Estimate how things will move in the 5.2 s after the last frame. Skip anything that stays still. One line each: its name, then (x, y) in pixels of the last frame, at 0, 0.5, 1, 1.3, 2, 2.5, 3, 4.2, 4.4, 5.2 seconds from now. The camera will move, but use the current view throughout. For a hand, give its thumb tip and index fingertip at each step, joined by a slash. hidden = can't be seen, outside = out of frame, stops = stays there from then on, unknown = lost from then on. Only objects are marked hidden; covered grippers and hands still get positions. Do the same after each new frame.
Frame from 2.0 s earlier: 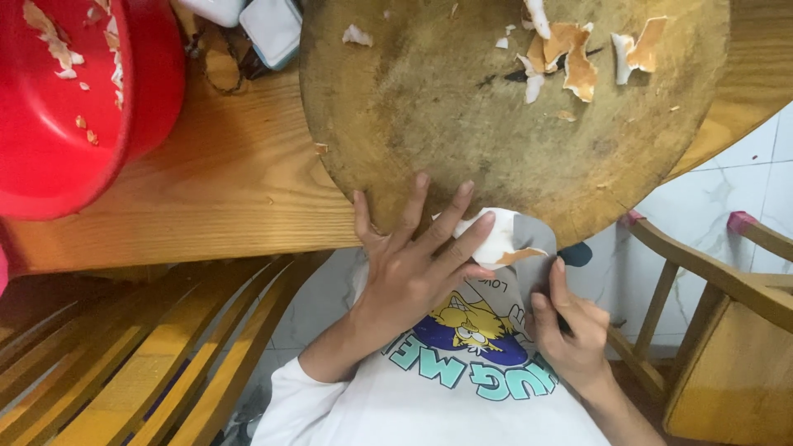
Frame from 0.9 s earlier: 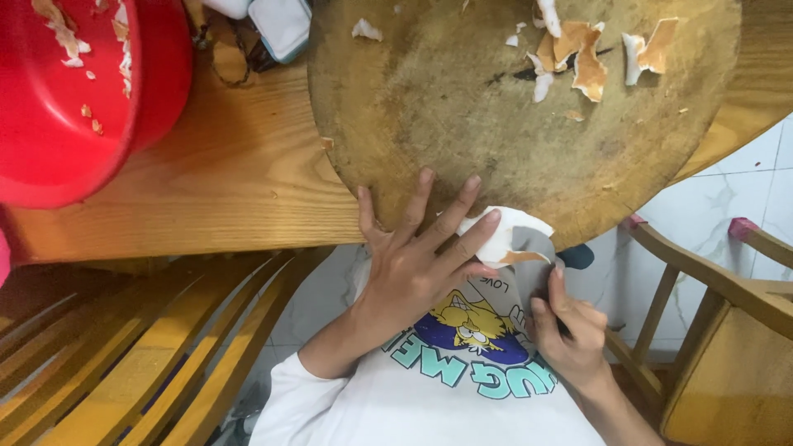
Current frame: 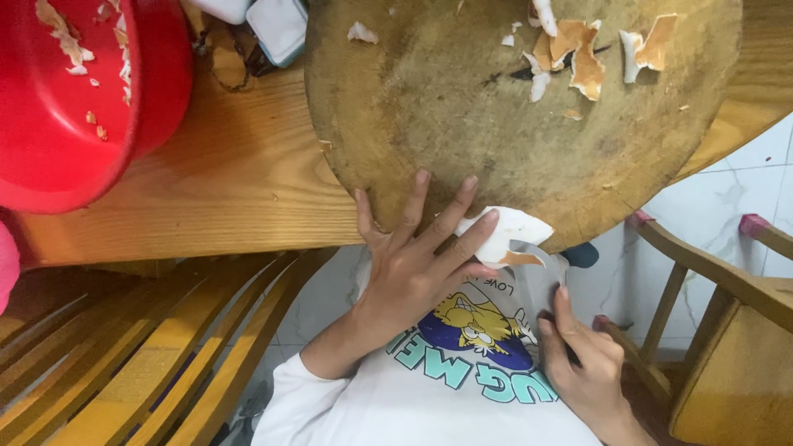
kitchen knife with black handle: (544, 290) (541, 288) (543, 292) (544, 292) (551, 279) (551, 270) (548, 269) (544, 266) (544, 266) (593, 274)
brown coconut peel strip: (522, 259) (521, 258) (520, 258) (520, 259) (516, 260) (514, 261) (512, 262) (507, 264) (507, 265) (596, 242)
right hand: (543, 326)/(562, 291) (544, 330)/(564, 292) (549, 329)/(567, 294) (549, 329)/(565, 293) (565, 315)/(570, 280) (574, 295)/(571, 267) (565, 290)/(569, 266) (559, 301)/(561, 274) (557, 301)/(560, 272) (599, 289)/(619, 261)

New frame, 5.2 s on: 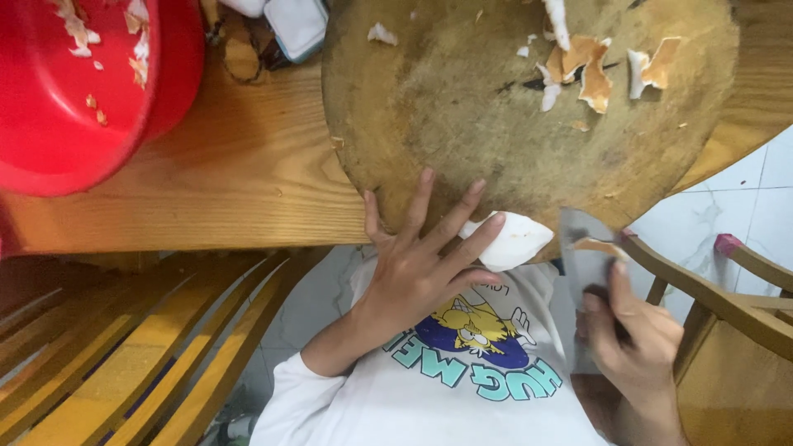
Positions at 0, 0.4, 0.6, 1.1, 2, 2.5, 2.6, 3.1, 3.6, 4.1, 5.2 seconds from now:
kitchen knife with black handle: (590, 279) (578, 271) (574, 268) (633, 237) (627, 239) (652, 236) (678, 223) (673, 156) (674, 152) (722, 168) (658, 190)
brown coconut peel strip: (598, 247) (571, 228) (559, 221) (520, 195) (562, 137) (566, 69) (566, 69) (575, 68) hidden hidden hidden
bunch of coconut peel scraps: (584, 66) (584, 66) (584, 66) (584, 66) (584, 66) (584, 66) (584, 66) (588, 75) (596, 77) (614, 92) (568, 73)
left hand: (508, 282)/(501, 218) (552, 253)/(556, 219) (568, 239)/(571, 221) (485, 181)/(491, 178) (541, 163)/(573, 127) (531, 55)/(564, 3) (537, 45)/outside (547, 118)/(577, 42) (576, 90)/(572, 61) (603, 66)/(633, 67) (458, 139)/(453, 129)
right hand: (595, 294)/(616, 267) (576, 285)/(625, 247) (572, 288)/(602, 249) (620, 268)/(669, 226) (615, 269)/(657, 226) (635, 271)/(692, 227) (663, 262)/(716, 213) (673, 193)/(707, 124) (673, 191)/(709, 125) (716, 205)/(764, 153) (658, 234)/(691, 191)

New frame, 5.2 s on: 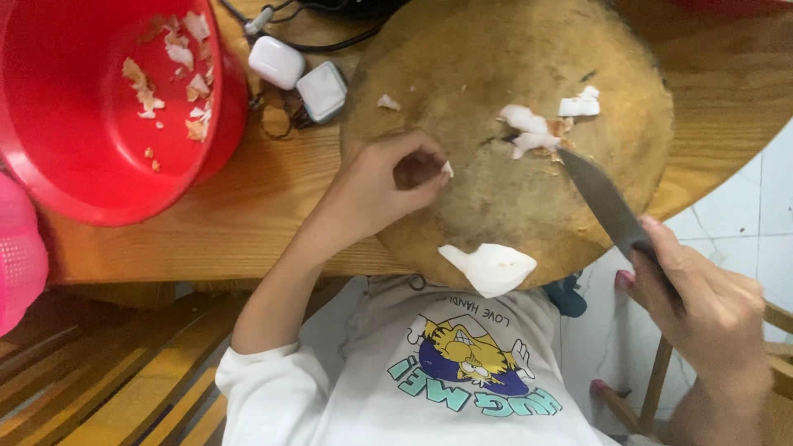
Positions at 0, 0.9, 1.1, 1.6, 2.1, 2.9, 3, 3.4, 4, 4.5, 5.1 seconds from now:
kitchen knife with black handle: (622, 223) (547, 168) (548, 170) (543, 171) (540, 175) (537, 176) (537, 188) (568, 198) (589, 182) (692, 147) (619, 186)
small white coconut sliver: (446, 170) (418, 146) (415, 147) (408, 149) (407, 149) (407, 150) (400, 149) (409, 133) (420, 97) (486, 150) hidden
left hand: (447, 179)/(443, 172) (441, 150)/(437, 154) (441, 150)/(437, 155) (434, 150)/(432, 152) (436, 153)/(432, 157) (439, 156)/(435, 160) (431, 151)/(427, 159) (435, 145)/(435, 146) (424, 111)/(422, 107) (482, 165)/(479, 157) (419, 137)/(415, 140)
right hand: (628, 262)/(648, 223) (559, 173)/(607, 195) (570, 175)/(601, 176) (558, 174)/(588, 170) (558, 179)/(589, 183) (559, 168)/(586, 192) (549, 177)/(585, 196) (626, 207)/(575, 196) (591, 165)/(590, 165) (721, 148)/(720, 146) (653, 181)/(649, 181)

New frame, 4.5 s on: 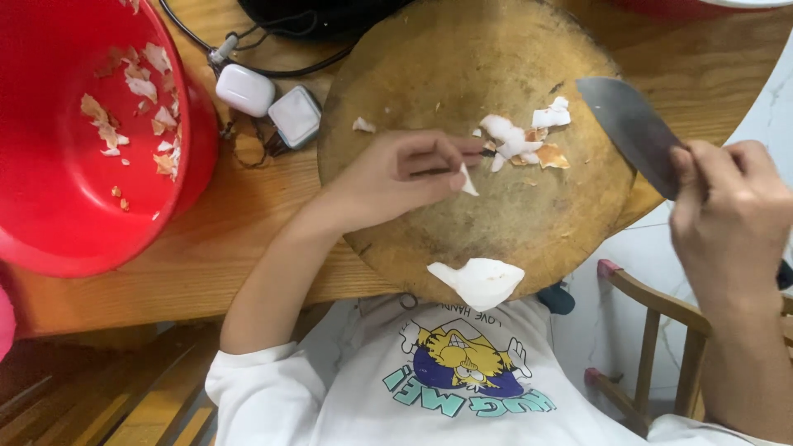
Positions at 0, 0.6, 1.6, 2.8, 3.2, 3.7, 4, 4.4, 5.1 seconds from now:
kitchen knife with black handle: (657, 151) (594, 194) (572, 195) hidden (609, 172) (593, 289) (583, 293) (566, 290) (564, 299)
large white coconut piece: (482, 281) (482, 281) (482, 281) (482, 281) (487, 268) (478, 280) (468, 276) (469, 274) (470, 270)
bunch of coconut peel scraps: (523, 141) (506, 141) (526, 166) (131, 195) stops
small white coconut sliver: (467, 181) hidden (372, 161) stops
left hand: (463, 187)/(459, 180) (398, 162)/(395, 165) (467, 165)/(502, 149) (255, 79)/(251, 78) (488, 310)/(483, 277) (471, 302)/(472, 267) (433, 293)/(477, 263) (452, 271)/(473, 251) (456, 259)/(475, 245)
right hand: (683, 150)/(682, 149) (625, 187)/(621, 187) (583, 189)/(594, 192) unknown

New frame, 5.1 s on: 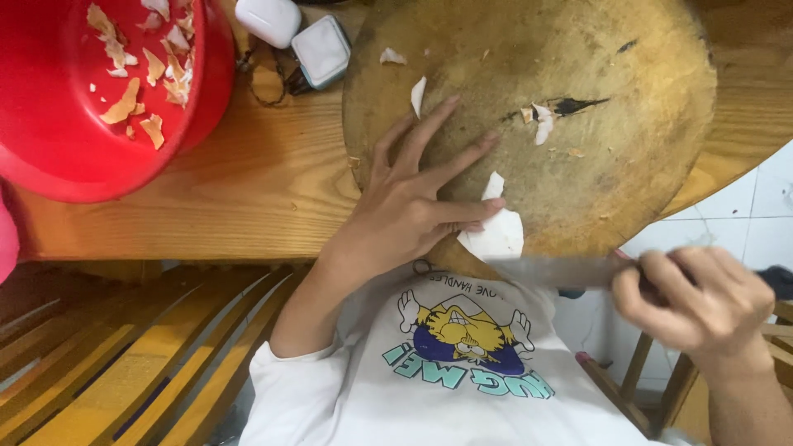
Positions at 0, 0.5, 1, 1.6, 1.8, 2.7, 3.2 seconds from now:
kitchen knife with black handle: (597, 273) (579, 239) (559, 230) (554, 256) (543, 231) (552, 254) (555, 268)
left hand: (485, 218)/(512, 202) (473, 213)/(506, 210) (473, 210)/(503, 211) stops
right hand: (642, 253)/(627, 287) (619, 225)/(597, 258) (575, 219)/(588, 248) (568, 239)/(593, 276) (556, 212)/(575, 249) (564, 245)/(585, 280) (556, 263)/(578, 290)

